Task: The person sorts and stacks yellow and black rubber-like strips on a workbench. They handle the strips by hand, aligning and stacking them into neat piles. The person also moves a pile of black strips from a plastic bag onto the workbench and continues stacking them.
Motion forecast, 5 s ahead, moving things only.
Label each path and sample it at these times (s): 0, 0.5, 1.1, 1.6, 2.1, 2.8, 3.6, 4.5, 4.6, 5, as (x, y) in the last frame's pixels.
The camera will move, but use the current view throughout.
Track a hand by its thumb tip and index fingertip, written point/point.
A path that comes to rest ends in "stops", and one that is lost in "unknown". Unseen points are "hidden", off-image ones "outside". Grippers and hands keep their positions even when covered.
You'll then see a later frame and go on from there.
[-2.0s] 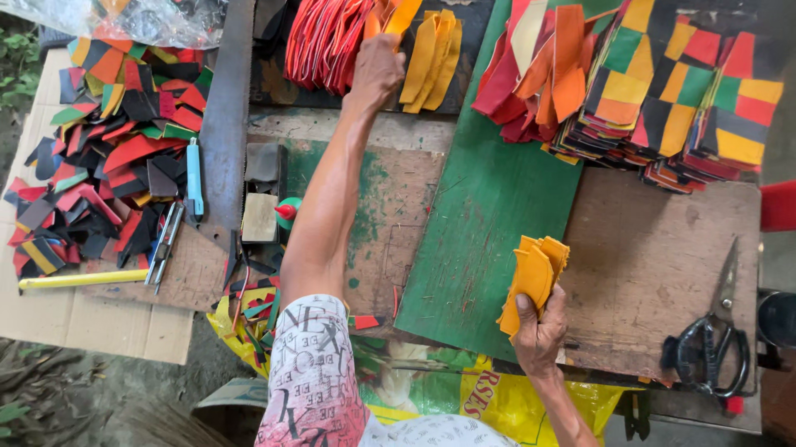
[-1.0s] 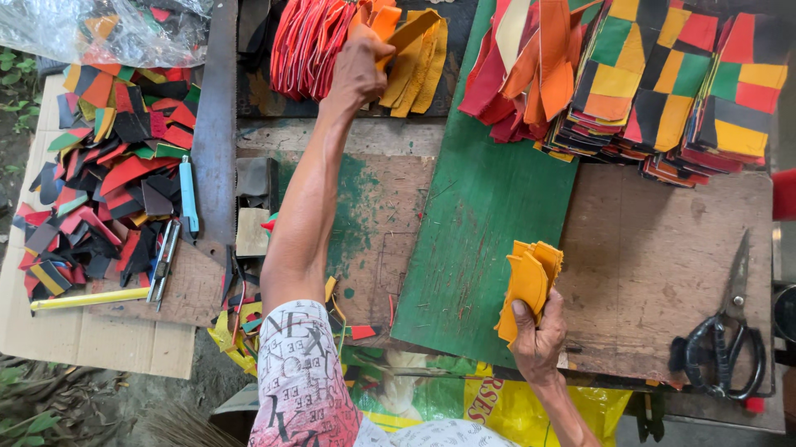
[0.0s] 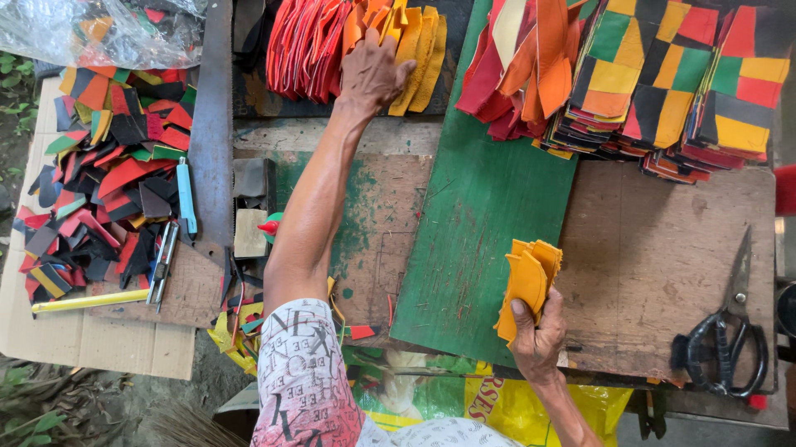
stack of yellow strips: (529, 286) (529, 286) (528, 285) (526, 283) (525, 280) (509, 225) (548, 19) (561, 28) stops
left hand: (403, 64)/(385, 59) (406, 66)/(394, 60) (412, 73)/(388, 72) (426, 73)/(394, 72) (407, 65)/(410, 23) (517, 246)/(512, 226) outside (495, 7)/outside (489, 6)/outside (432, 304)/(429, 290)
right hand: (516, 301)/(525, 285) (517, 302)/(526, 285) (515, 301)/(525, 282) (515, 299)/(525, 282) (517, 294)/(525, 275) (508, 274)/(530, 230) (517, 269)/(533, 241) (518, 266)/(527, 243) (523, 265)/(532, 243) (535, 251)/(543, 228)

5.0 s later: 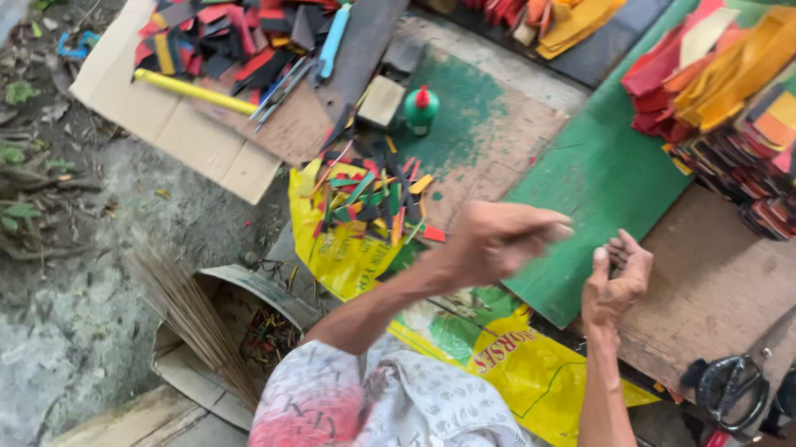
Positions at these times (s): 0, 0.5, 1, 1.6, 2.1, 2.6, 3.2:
left hand: (540, 231)/(551, 215) (293, 110)/(291, 104) (349, 202)/(349, 193) (503, 291)/(507, 262) (498, 293)/(508, 265) (497, 300)/(515, 272) (586, 199)/(597, 166)
right hand: (604, 249)/(623, 233) (594, 261)/(609, 246) (582, 265)/(600, 248) (543, 325)/(553, 305) (561, 356)/(571, 338) (615, 383)/(621, 365) outside

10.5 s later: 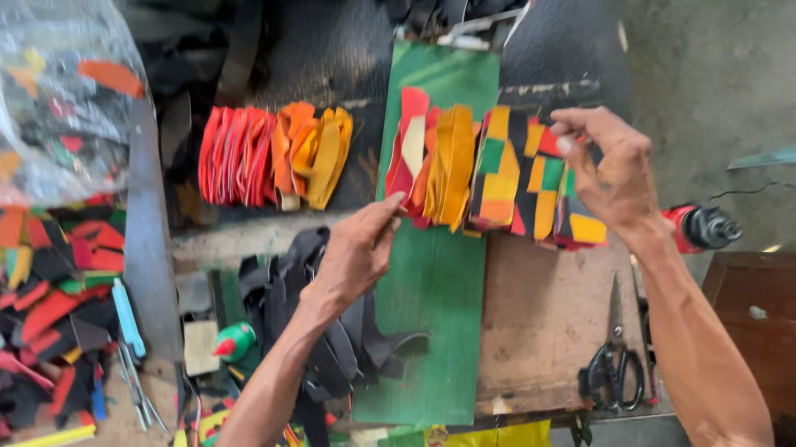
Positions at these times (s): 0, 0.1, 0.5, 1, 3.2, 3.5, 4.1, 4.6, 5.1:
bundle of black strips: (448, 15) (448, 15) (448, 15) (488, 17) (460, 127) (408, 284) (363, 372) (401, 380) (401, 380)
black strip: hidden hidden hidden hidden hidden (318, 185) (318, 185) (386, 122) (416, 37)
left hand: (397, 222)/(402, 195) (405, 207)/(411, 181) (419, 19)/(398, 2) outside (417, 109)/(391, 81) (371, 362)/(316, 302) (381, 413)/(331, 373) (386, 161)/(376, 147) (418, 75)/(403, 75)
right hand: (568, 139)/(558, 115) (561, 134)/(557, 111) outside outside (454, 109)/(458, 70) (385, 344)/(389, 305) (395, 392)/(395, 376) (429, 373)/(451, 383) (535, 62)/(539, 62)

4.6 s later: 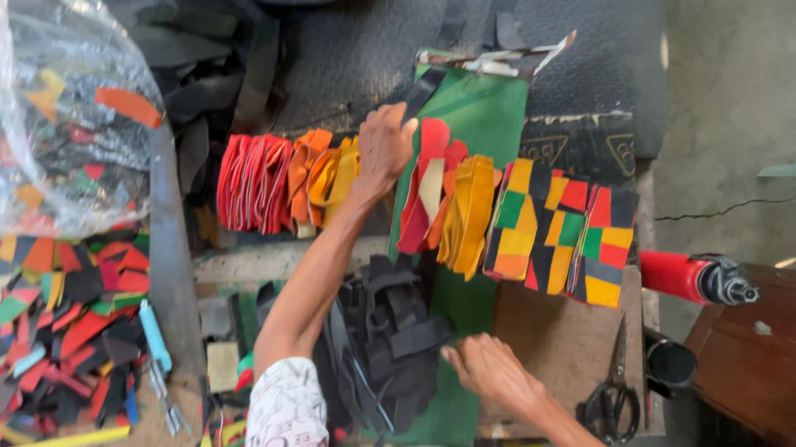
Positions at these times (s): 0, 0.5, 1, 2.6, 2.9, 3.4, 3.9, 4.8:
black strip: (420, 94) outside outside outside outside (426, 114) (333, 418) hidden
few loose black strips: (502, 25) (502, 25) outside hidden outside (611, 207) (456, 367) hidden
left hand: (413, 127)/(403, 109) (458, 18)/(440, 15) outside outside outside unknown
right hand: (443, 352)/(464, 360) (611, 24)/(616, 24) (540, 10)/outside unknown

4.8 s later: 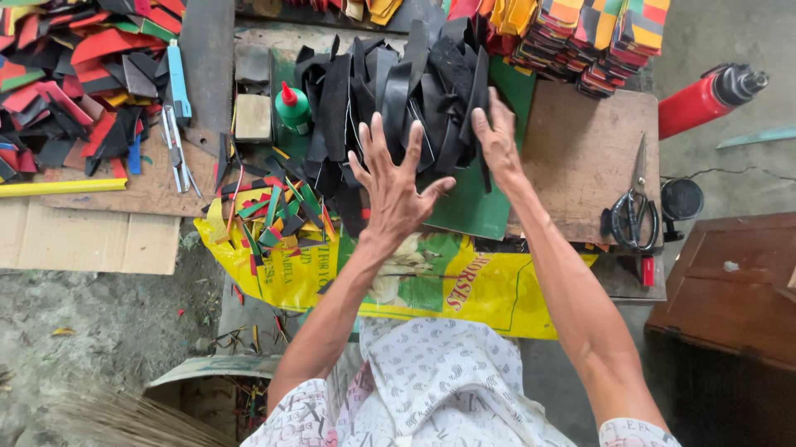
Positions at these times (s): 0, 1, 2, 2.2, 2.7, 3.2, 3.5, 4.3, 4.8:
black strip: hidden (488, 89) (473, 205) (483, 209) (475, 217) (536, 199) (541, 189) (554, 167) (485, 217)
black strip: hidden hidden hidden hidden hidden hidden hidden (442, 123) (440, 233)
left hand: (449, 180)/(414, 125) (423, 197)/(414, 165) (458, 196)/(445, 175) (446, 198)/(440, 182) (425, 206)/(428, 201) (430, 254)/(432, 223) (422, 242)/(420, 218) (426, 126)/(418, 122) (442, 217)/(433, 197)
right hand: (478, 113)/(498, 90) (483, 114)/(487, 122) (499, 244)/(498, 235) (533, 222)/(532, 214) (534, 214)/(532, 219) (565, 172)/(560, 151) outside/(617, 5) (537, 194)/(546, 178) (480, 237)/(495, 220)

